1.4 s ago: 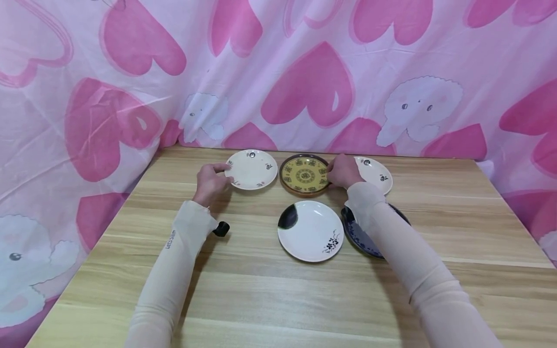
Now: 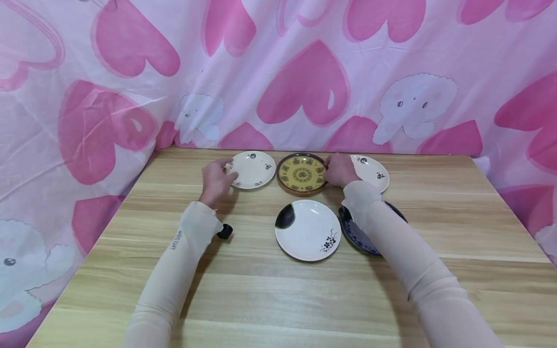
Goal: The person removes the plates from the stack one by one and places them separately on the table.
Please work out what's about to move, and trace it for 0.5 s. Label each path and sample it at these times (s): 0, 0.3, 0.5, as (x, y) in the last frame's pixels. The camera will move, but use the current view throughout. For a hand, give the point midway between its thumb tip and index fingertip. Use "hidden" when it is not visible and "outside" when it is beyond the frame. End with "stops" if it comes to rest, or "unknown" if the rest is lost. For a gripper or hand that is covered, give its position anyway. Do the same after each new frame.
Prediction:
left hand: (234, 166) (254, 170) (263, 173)

